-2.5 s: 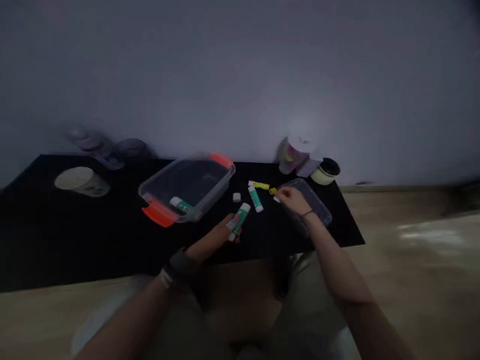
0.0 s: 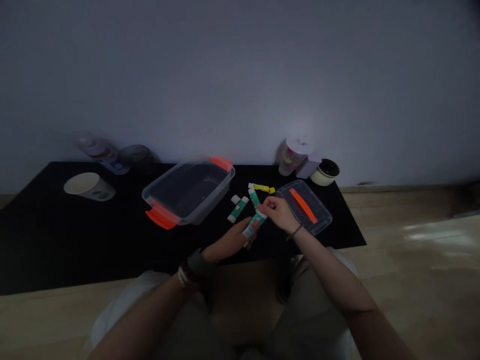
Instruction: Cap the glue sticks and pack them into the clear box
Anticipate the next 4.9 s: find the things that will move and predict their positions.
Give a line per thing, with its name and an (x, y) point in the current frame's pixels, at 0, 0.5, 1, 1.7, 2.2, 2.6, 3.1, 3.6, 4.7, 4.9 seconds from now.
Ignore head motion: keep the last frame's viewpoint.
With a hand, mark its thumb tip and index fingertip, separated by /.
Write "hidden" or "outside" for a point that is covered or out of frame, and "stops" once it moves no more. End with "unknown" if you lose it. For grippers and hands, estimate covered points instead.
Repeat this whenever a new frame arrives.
green and white glue stick: (255, 223) (248, 228) (235, 229) (225, 198) (226, 196) (223, 197) (224, 202) stops
white glue stick cap: (254, 211) (254, 211) (254, 211) (271, 225) (270, 211) (240, 184) (238, 188) stops
white glue stick cap: (262, 210) (259, 208) hidden hidden hidden hidden (277, 207) (268, 198) stops
clear box with orange latches: (188, 192) (188, 192) (188, 192) (180, 186) stops
left hand: (258, 220)/(256, 235) (254, 217)/(254, 232) (237, 219)/(240, 238) (226, 202)/(220, 200) (226, 200)/(221, 195) (228, 209)/(226, 202) (229, 216)/(228, 214) (235, 220)/(234, 217) (210, 177)/(209, 218) (206, 168)/(214, 202)
right hand: (255, 205)/(265, 211) (250, 206)/(257, 211) (303, 178)/(303, 184) (276, 232)/(269, 223) (275, 216)/(268, 209) (245, 186)/(240, 179) (275, 199)/(272, 193) (272, 200)/(270, 193) (323, 200)/(309, 250) (294, 165)/(285, 196)

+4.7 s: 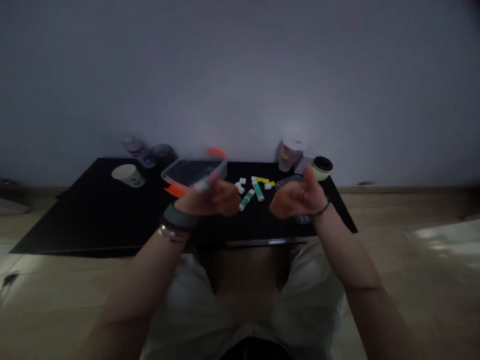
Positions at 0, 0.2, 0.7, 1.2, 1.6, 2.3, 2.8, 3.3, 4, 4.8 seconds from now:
green and white glue stick: (247, 199) (247, 199) (247, 199) (247, 199) (247, 199) (247, 199) (247, 199) (247, 199) (247, 199) (256, 203)
green and white glue stick: (258, 191) (258, 191) (258, 191) (258, 191) (258, 191) (257, 191) (257, 190) (262, 191) (255, 199) (246, 205)
white glue stick cap: (268, 186) (268, 186) (268, 186) (268, 186) (267, 186) (249, 193) (243, 186) (244, 188) (245, 189) (236, 204)
left hand: (220, 160)/(218, 189) (217, 157)/(222, 182) (221, 180)/(225, 198) (238, 175)/(234, 192) (235, 193)/(234, 198) (249, 189)/(247, 190) (240, 179)/(245, 189) (242, 186)/(242, 187) (245, 187)/(244, 191) (238, 178)/(250, 187)
right hand: (293, 167)/(287, 206) (284, 155)/(276, 178) (277, 179)/(271, 198) (264, 175)/(268, 188) (272, 190)/(268, 184) (246, 195)/(246, 189) (259, 198)/(259, 189) (266, 200)/(268, 195) (250, 206)/(254, 206) (248, 208)/(250, 205)

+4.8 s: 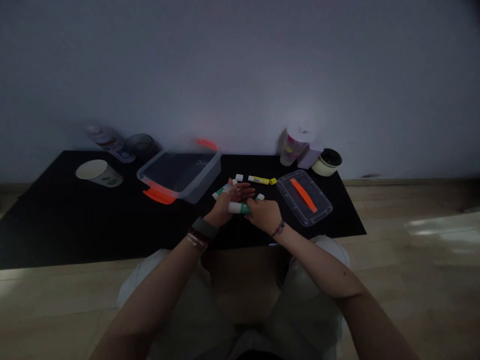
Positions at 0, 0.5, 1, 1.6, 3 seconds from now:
green and white glue stick: (255, 205) (259, 206) (261, 208) (261, 217) (279, 216)
green and white glue stick: (244, 208) (244, 210) (245, 212) (255, 197) (253, 210)
white glue stick cap: (233, 207) (234, 209) (235, 210) (248, 190) (248, 197)
left hand: (233, 176)/(249, 186) (236, 178)/(254, 188) (238, 177)/(256, 189) (253, 190)/(252, 188) (248, 194)/(256, 188)
right hand: (246, 211)/(248, 206) (248, 210)/(248, 210) (247, 213)/(248, 211) (253, 205)/(255, 205) (240, 220)/(250, 219)

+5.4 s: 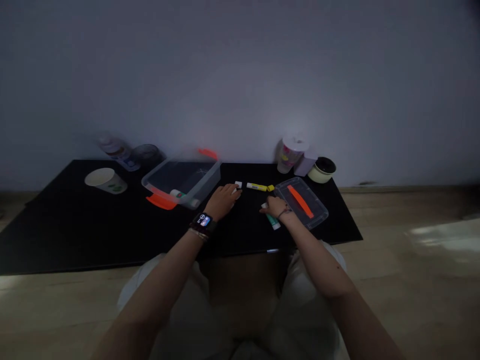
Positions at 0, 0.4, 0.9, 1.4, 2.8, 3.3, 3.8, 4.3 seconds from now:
green and white glue stick: (271, 216) (266, 214) (255, 200) (255, 202) (248, 214) (251, 212) (254, 208) (255, 205)
white glue stick cap: hidden (254, 205) (245, 199) (246, 197) (239, 211) (239, 207) (248, 202) (249, 195)
left hand: (234, 200)/(243, 193) (237, 198)/(243, 197) (250, 205)/(249, 196) (252, 199)/(252, 193) (243, 180)/(257, 190) (236, 180)/(248, 186) (250, 191)/(253, 200) (253, 193)/(255, 190)
right hand: (259, 211)/(266, 205) (251, 210)/(254, 205) (250, 203)/(252, 199) (255, 194)/(254, 193) (246, 216)/(249, 212) (248, 216)/(252, 212) (242, 218)/(249, 219) (247, 210)/(251, 212)

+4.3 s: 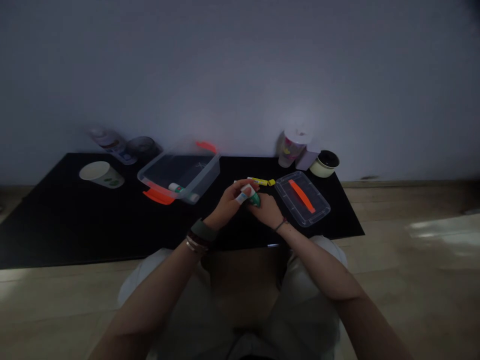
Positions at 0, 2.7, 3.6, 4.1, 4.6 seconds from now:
green and white glue stick: (255, 200) hidden (185, 186) stops
green and white glue stick: (226, 194) (226, 194) (243, 190) (260, 185) (257, 189)
white glue stick cap: (249, 190) hidden (176, 182) stops
left hand: (253, 188)/(255, 184) (201, 163)/(194, 161) (244, 194)/(240, 191) (242, 188)/(242, 177) (237, 192)/(238, 188)
right hand: (247, 205)/(251, 207) (259, 179)/(250, 189) (250, 191)/(252, 196) (263, 178)/(259, 183) (250, 186)/(254, 186)

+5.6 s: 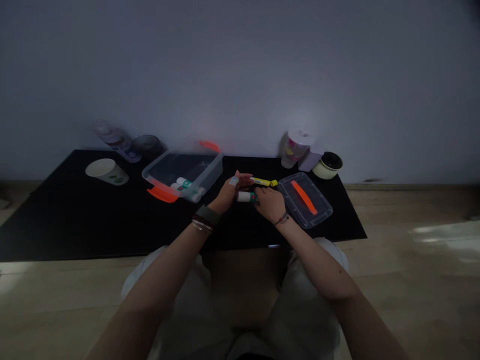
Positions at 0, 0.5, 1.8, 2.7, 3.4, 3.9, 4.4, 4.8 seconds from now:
green and white glue stick: (253, 197) (248, 206) (258, 199) (258, 206) (257, 207) (220, 165) (202, 174) (195, 178)
white glue stick cap: (241, 196) (238, 204) (252, 189) (252, 191) (252, 192) (206, 152) hidden hidden
left hand: (239, 168)/(253, 177) (240, 170)/(257, 181) (256, 184)/(259, 189) (254, 190)/(263, 190) (254, 190)/(263, 188) (209, 144)/(211, 149) unknown
right hand: (255, 201)/(255, 196) (249, 206)/(248, 201) (245, 207)/(252, 209) (246, 214)/(253, 211) (246, 214)/(253, 212) (256, 184)/(248, 190) (258, 182)/(248, 192) (259, 179)/(250, 191)

